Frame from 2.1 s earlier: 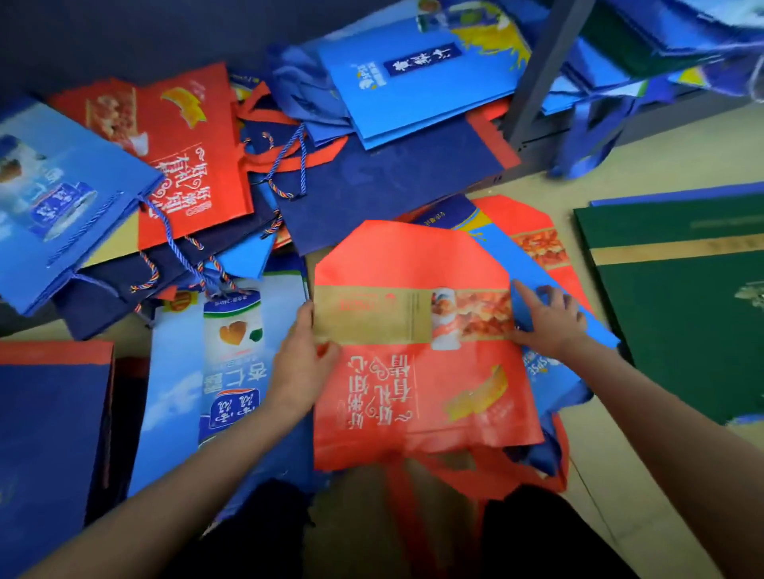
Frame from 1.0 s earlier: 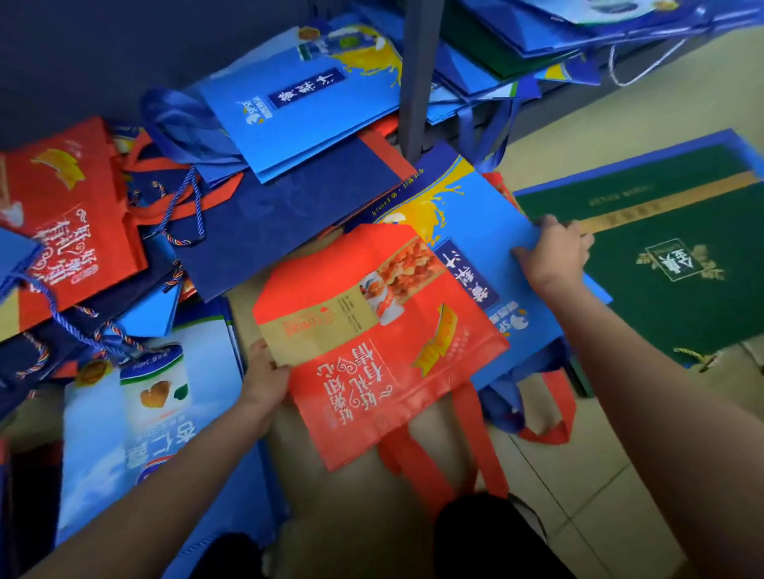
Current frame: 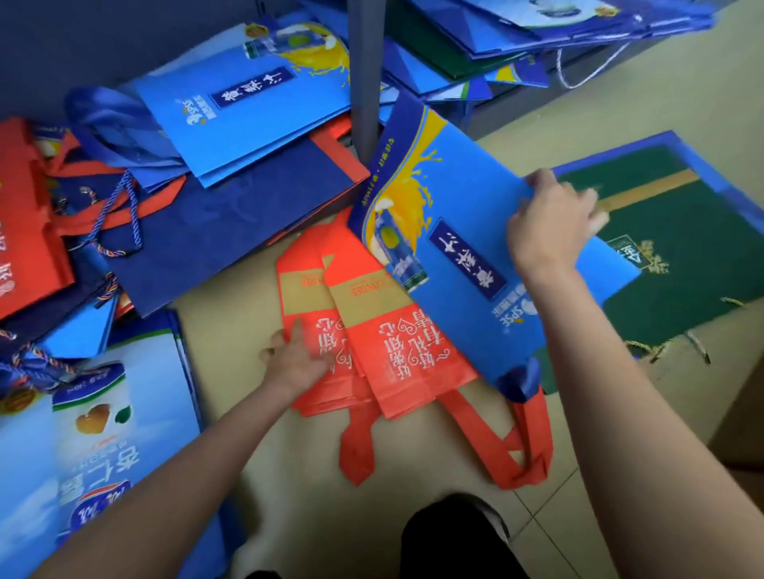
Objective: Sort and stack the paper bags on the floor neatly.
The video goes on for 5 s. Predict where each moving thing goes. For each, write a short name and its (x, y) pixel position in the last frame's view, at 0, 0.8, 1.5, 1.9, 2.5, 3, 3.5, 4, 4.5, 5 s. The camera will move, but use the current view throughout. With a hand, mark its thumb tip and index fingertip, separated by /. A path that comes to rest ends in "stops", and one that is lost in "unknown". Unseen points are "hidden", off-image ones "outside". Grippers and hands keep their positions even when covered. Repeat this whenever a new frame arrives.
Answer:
stack of red gift bags: (328, 340) (342, 264) stops
blue pear juice bag: (477, 251) (448, 291) (323, 360) (303, 375) stops
light blue almond drink bag: outside outside outside outside outside outside outside outside outside (155, 242)
red congee gift bag: (21, 221) (21, 221) (21, 221) (21, 221) (21, 221) (21, 221) outside (35, 159) stops
navy bag with red trim: (48, 308) (48, 308) (48, 308) (48, 308) (48, 308) (48, 308) (48, 308) (48, 308) (48, 308) outside
left hand: (333, 347)/(294, 318) (355, 305)/(327, 284) (254, 371)/(248, 360) (27, 347)/(39, 300) outside outside outside outside (40, 442)/(75, 388) (187, 484)/(152, 383)
right hand: (535, 204)/(535, 178) (519, 320)/(508, 298) (374, 333)/(377, 299) (329, 308)/(328, 293) (129, 319)/(124, 291) (81, 341)/(80, 327) (31, 322)/(36, 304) (102, 211)/(125, 200) (76, 297)/(41, 244) (246, 227)/(246, 213)

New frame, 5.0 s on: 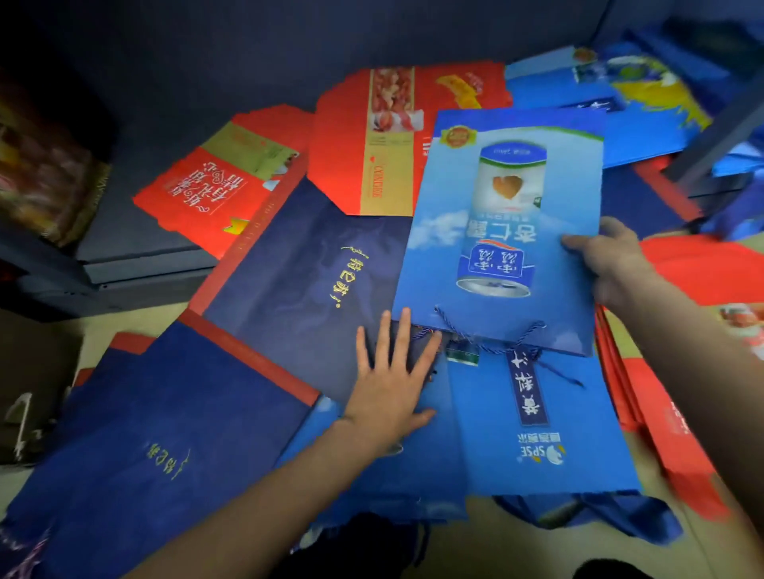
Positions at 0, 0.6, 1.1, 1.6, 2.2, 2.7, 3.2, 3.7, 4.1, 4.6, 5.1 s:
light blue almond drink bag: (504, 227) (577, 289) (612, 385) (522, 431) (452, 390) (358, 391) (363, 404) stops
navy bag with red trim: (316, 281) (253, 199) (264, 198) (264, 198) (264, 198) (264, 198) (301, 235) (217, 332) (211, 373) (136, 445) (132, 463)
left hand: (416, 431)/(421, 336) (345, 244)/(369, 209) (371, 278)/(406, 255) (339, 359)/(351, 328) (279, 355)/(302, 329) (274, 303)/(276, 275) (200, 334)/(245, 283) (135, 506)/(125, 453) (218, 366)/(200, 344) (231, 399)/(199, 355) (251, 376)/(238, 309)
right hand: (559, 236)/(575, 225) (637, 308)/(646, 280) (652, 335)/(647, 316) (532, 363)/(537, 337) (482, 339)/(488, 323) (434, 345)/(436, 311) (380, 267)/(397, 238) (272, 367)/(280, 322) (281, 410)/(261, 365) (292, 396)/(277, 377) (339, 310)/(329, 289)

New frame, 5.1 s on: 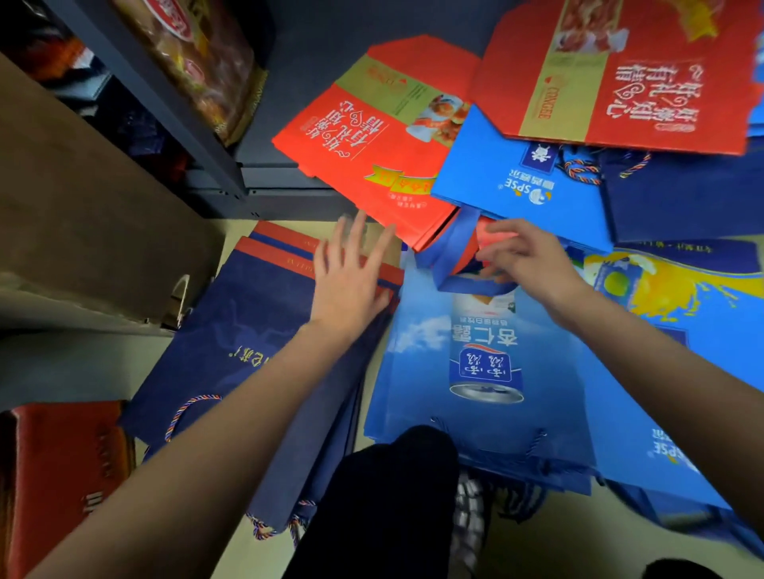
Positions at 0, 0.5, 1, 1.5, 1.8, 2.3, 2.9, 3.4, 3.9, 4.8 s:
red congee gift bag: (609, 74) (609, 74) (609, 74) (609, 74) (609, 74) (609, 74) (609, 74) outside outside outside
red congee gift bag: (382, 131) (360, 87) (476, 102) (745, 376) outside outside outside outside outside hidden
blue pear juice bag: (525, 179) (506, 133) (540, 108) stops
left hand: (380, 303)/(381, 234) (349, 126)/(348, 119) (493, 203)/(521, 164) (627, 439)/(613, 404) (601, 405)/(580, 380) (713, 396)/(722, 357) (693, 206)/(699, 177) (743, 393)/outside (728, 383)/outside outside
right hand: (489, 254)/(482, 229) (583, 199)/(564, 154) (626, 86)/(576, 110) outside outside outside outside outside outside outside

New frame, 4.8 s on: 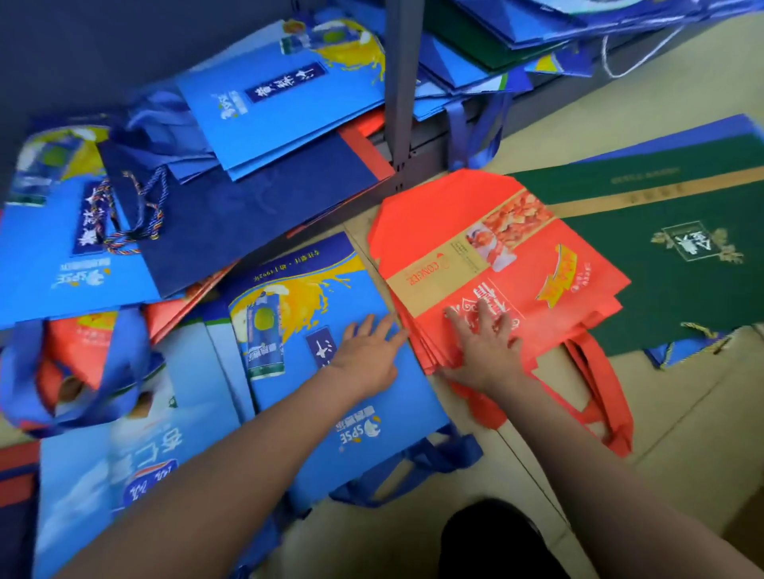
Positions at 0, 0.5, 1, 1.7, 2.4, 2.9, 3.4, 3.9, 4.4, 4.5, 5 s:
red congee gift bag: (495, 263) (366, 275) stops
navy bag with red trim: (251, 209) (251, 209) (230, 191) (266, 279) (32, 309) outside outside outside stops
blue pear juice bag: (66, 227) (66, 227) (66, 227) (66, 227) (66, 227) (66, 227) (66, 227) (78, 217) (120, 310) (175, 337) (147, 248)
red congee gift bag: (95, 334) (95, 334) (95, 334) (95, 334) (95, 334) (95, 334) (95, 334) (95, 334) (95, 334) (95, 334) (12, 328)
left hand: (391, 360)/(406, 320) (183, 330)/(188, 280) (89, 309)/(108, 262) (148, 284)/(116, 268) outside outside outside (97, 347)/(86, 293) (35, 356)/(28, 328) (86, 376)/(64, 355) (85, 365)/(37, 340)
right hand: (432, 368)/(447, 301) (344, 278)/(342, 251) (243, 220)/(286, 196) (367, 337)/(362, 321) (221, 239)/(275, 170) (7, 428)/(4, 320) (38, 464)/(46, 408) (158, 290)/(186, 264) (262, 340)/(243, 294) (300, 363)/(286, 322) (264, 245)/(230, 197)

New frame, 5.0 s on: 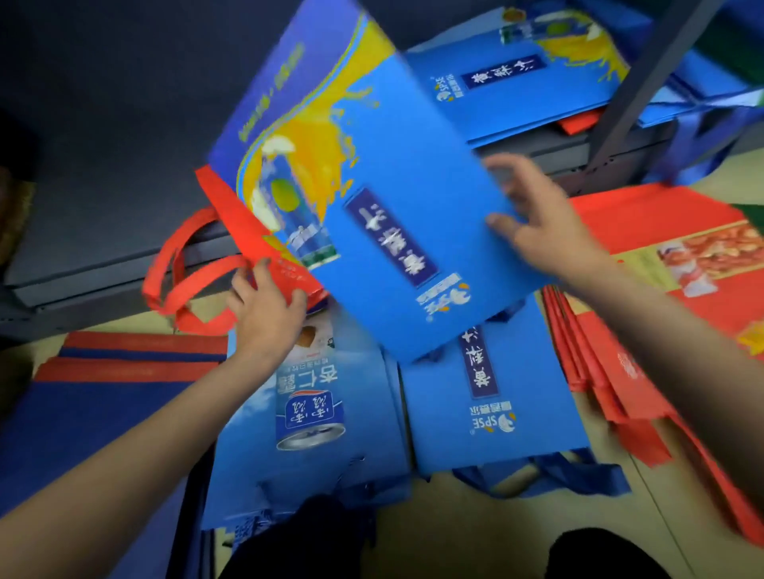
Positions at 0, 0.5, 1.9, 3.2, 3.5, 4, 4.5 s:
blue pear juice bag: (376, 203) (504, 325) (483, 363) stops
red congee gift bag: (257, 245) (321, 206) (455, 286) (711, 266) stops
bunch of blue pear juice bags: (507, 78) (507, 78) (507, 78) (507, 78) (507, 78) (510, 62) (461, 292)
left hand: (293, 289)/(262, 259) (363, 330)/(369, 287) (464, 343)/(454, 310) (435, 284)/(437, 254) (377, 233)/(376, 202) (329, 234)/(327, 204) (393, 288)/(384, 279)
right hand: (486, 223)/(471, 172) (564, 313)/(579, 268) (513, 302)/(518, 270) (548, 274)/(567, 248) (493, 158)/(517, 141) (470, 117)/(504, 97) (519, 290)/(534, 240)

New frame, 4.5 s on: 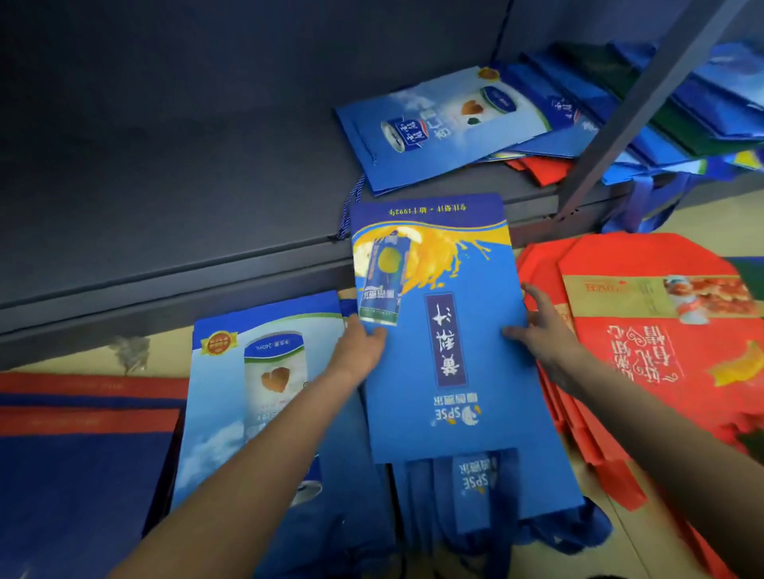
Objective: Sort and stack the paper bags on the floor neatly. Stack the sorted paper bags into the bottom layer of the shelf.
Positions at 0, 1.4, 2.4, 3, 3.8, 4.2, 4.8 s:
bunch of blue pear juice bags: (444, 332) (419, 407) stops
light blue almond drink bags: (448, 123) (437, 118) (417, 291) (283, 440) (327, 432) (294, 423) (289, 442)
left hand: (377, 328)/(367, 318) (319, 274)/(322, 240) (339, 315)/(333, 295) (213, 443)/(191, 421) (200, 460)/(203, 432) (223, 419)/(216, 424) (196, 409)/(224, 423)
right hand: (503, 334)/(515, 285) (388, 178)/(392, 167) (470, 278)/(472, 267) (348, 431)/(364, 397) (420, 417)/(405, 368) (377, 396)/(370, 359) (382, 445)/(383, 394)

